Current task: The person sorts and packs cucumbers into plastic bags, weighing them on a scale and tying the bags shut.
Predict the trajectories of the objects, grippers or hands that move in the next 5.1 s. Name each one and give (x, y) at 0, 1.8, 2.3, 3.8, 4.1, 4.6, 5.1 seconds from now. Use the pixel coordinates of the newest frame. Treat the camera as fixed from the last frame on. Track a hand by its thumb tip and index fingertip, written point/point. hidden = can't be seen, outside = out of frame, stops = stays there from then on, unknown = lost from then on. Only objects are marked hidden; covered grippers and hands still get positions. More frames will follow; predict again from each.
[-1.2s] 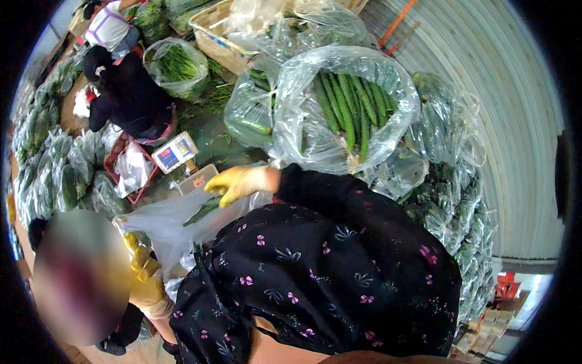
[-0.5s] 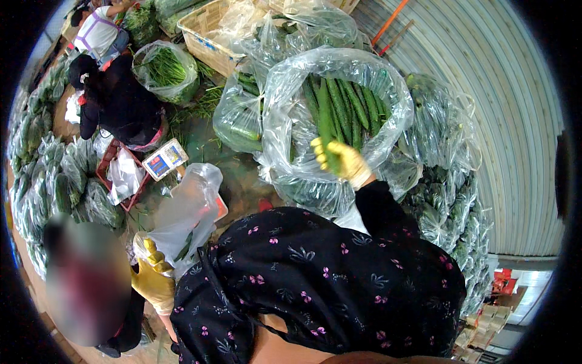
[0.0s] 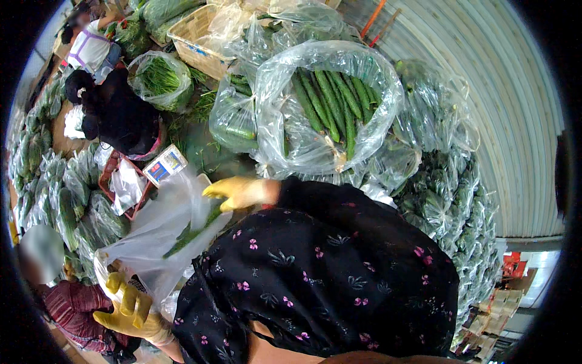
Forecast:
small clear plastic bag: (164, 235) (197, 210) (199, 226) (111, 299) (119, 286) (102, 309) (114, 302)
bunch of cucumbers: hidden (319, 104) (312, 92) (140, 245) (130, 234) (150, 298) (176, 238)
left hand: (99, 314)/(106, 265) (117, 240)/(142, 214) (137, 255)/(156, 230) (79, 337)/(84, 289) (84, 325)/(97, 263) outside/(78, 331) unknown
right hand: (223, 209)/(206, 195) (358, 173)/(358, 175) (304, 107)/(322, 90) (162, 273)/(123, 232) (148, 247)/(118, 230) (172, 301)/(135, 287) (203, 222)/(185, 212)

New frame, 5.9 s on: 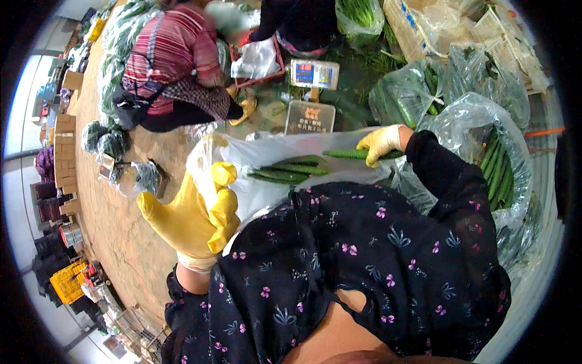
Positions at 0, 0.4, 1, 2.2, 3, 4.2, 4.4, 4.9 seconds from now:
small clear plastic bag: (277, 164) (267, 175) (286, 160) (355, 137) (331, 144) (323, 153) (342, 156) (353, 156)
bunch of cucumbers: (286, 171) (261, 169) (288, 168) (364, 139) hidden (310, 157) (327, 165) (329, 159)
green cucumber: (362, 154) (295, 161) (290, 155) hidden hidden hidden hidden hidden
pair of cucumbers: hidden hidden hidden (466, 166) (444, 173) (327, 152) (342, 161) hidden
left hand: (130, 193)/(207, 139) (134, 216)/(199, 149) (156, 184)/(213, 141) (221, 126)/(270, 109) (206, 146)/(254, 128) (190, 152)/(239, 131) (223, 137)/(268, 129) (224, 137)/(267, 127)
right hand: (374, 166)/(362, 152) (325, 169)/(320, 158) (360, 155)/(358, 132) (463, 171)/(468, 170) (455, 154)/(453, 149) (416, 145)/(414, 134) (456, 146)/(461, 140) (462, 147)/(466, 138)

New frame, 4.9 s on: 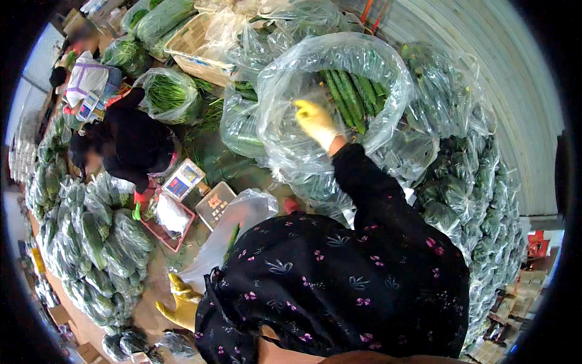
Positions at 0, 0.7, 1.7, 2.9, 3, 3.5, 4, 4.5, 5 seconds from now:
small clear plastic bag: (229, 232) (221, 238) (227, 245) (224, 254) (226, 253) (212, 280) (176, 298) (179, 310) (217, 247)
small bunch of cucumbers: hidden (349, 83) (349, 83) (327, 107) (330, 117) (228, 243) hidden hidden hidden
left hand: (157, 305)/(168, 278) (166, 299)/(174, 270) (172, 285)/(183, 259) (176, 289)/(183, 265) (178, 289)/(184, 265) (160, 276)/(168, 254) (169, 285)/(182, 265) (155, 292)/(167, 267) (161, 283)/(168, 269)
right hand: (295, 114)/(291, 103) (360, 57)/(370, 41) (339, 89)/(355, 75) (328, 88)/(325, 86) (331, 96)/(323, 98) (263, 228)/(247, 228) (223, 227)/(220, 232) (222, 227)/(223, 232) (229, 185)/(231, 175)

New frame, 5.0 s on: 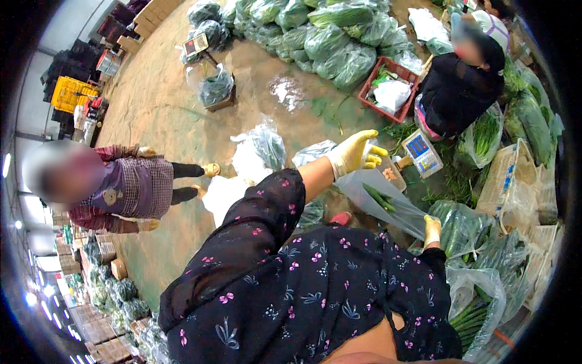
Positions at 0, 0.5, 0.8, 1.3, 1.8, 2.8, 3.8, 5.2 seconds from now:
small clear plastic bag: (382, 198) (411, 195) (407, 189) (412, 206) (422, 223) hidden hidden hidden
bunch of cucumbers: (378, 197) (410, 202) (404, 202) (408, 211) (419, 229) hidden hidden hidden
short curved cucumber: hidden (482, 296) (482, 296) (482, 296) (482, 296) (482, 296) (482, 296) (472, 286)
left hand: (375, 132)/(386, 145) (390, 137)/(390, 142) (413, 153)/(407, 155) (412, 191)/(407, 189) (419, 225)/(416, 221) (476, 293)/(477, 293) (466, 298)/(473, 288) (463, 292)/(467, 286)
right hand: (424, 216)/(429, 218) (426, 227)/(429, 224) (401, 321)/(407, 318) outside outside (369, 358)/(370, 355) (364, 344)/(365, 339) (441, 322)/(442, 331)

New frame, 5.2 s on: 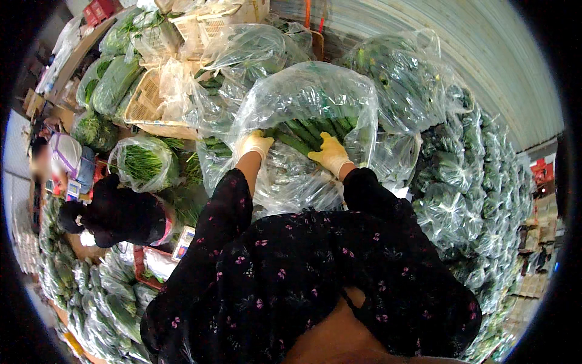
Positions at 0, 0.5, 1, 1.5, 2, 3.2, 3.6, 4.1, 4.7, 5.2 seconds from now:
short curved cucumber: (266, 133) (247, 115) (291, 179) hidden hidden hidden hidden hidden hidden hidden
large bunch of cucumbers: (298, 138) (298, 138) (298, 138) (308, 153) (312, 153) (304, 141) (306, 154) (296, 145) (312, 168) (279, 200)
left hand: (278, 140)/(270, 134) (247, 115)/(251, 111) (293, 154)/(297, 157) (292, 147)/(298, 144) (296, 146)/(299, 145) (204, 117)/(215, 113) (290, 144)/(298, 149) (287, 123)/(302, 130) (305, 174)/(308, 169) (267, 205)/(274, 196)
right hand: (319, 156)/(329, 139) (321, 133)/(329, 116) (311, 136)/(323, 119) (313, 143)/(320, 123) (305, 145)/(317, 125) (312, 161)/(323, 127) (300, 158)/(306, 141) (291, 140)/(294, 132) (317, 175)/(306, 170) (286, 189)/(275, 195)

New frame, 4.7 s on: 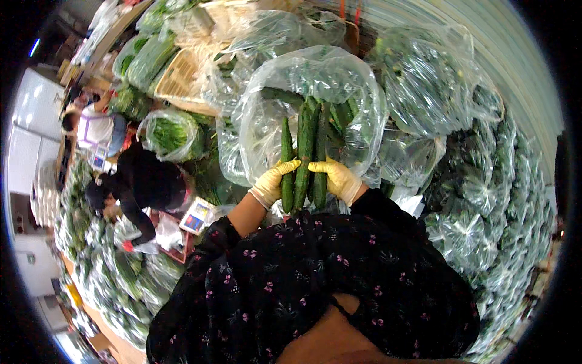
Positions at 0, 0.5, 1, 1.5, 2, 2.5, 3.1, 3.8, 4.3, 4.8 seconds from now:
small clear plastic bag: hidden (231, 229) (231, 229) (231, 229) (231, 229) (231, 229) (234, 231) (238, 233) (231, 241) (246, 241)
large bunch of cucumbers: (305, 155) (266, 183) (224, 231) (193, 259) (193, 263) (195, 229) (204, 212) (221, 237) (200, 255) (236, 264)
left hand: (298, 161)/(305, 156) (255, 186)/(267, 178) (218, 226)/(231, 210) (187, 250)/(195, 239) (179, 253)/(190, 244) (182, 223)/(191, 217) (185, 189)/(203, 187) (207, 267)/(210, 266) (194, 266)/(197, 258) (224, 282)/(227, 273)
right hand: (310, 163)/(302, 157) (276, 173)/(266, 177) (237, 233)/(228, 224) (206, 257)/(202, 249) (199, 248)/(200, 256) (198, 229)/(193, 231) (202, 206)/(195, 205) (227, 224)/(223, 229) (200, 245)/(201, 254) (229, 255)/(231, 263)

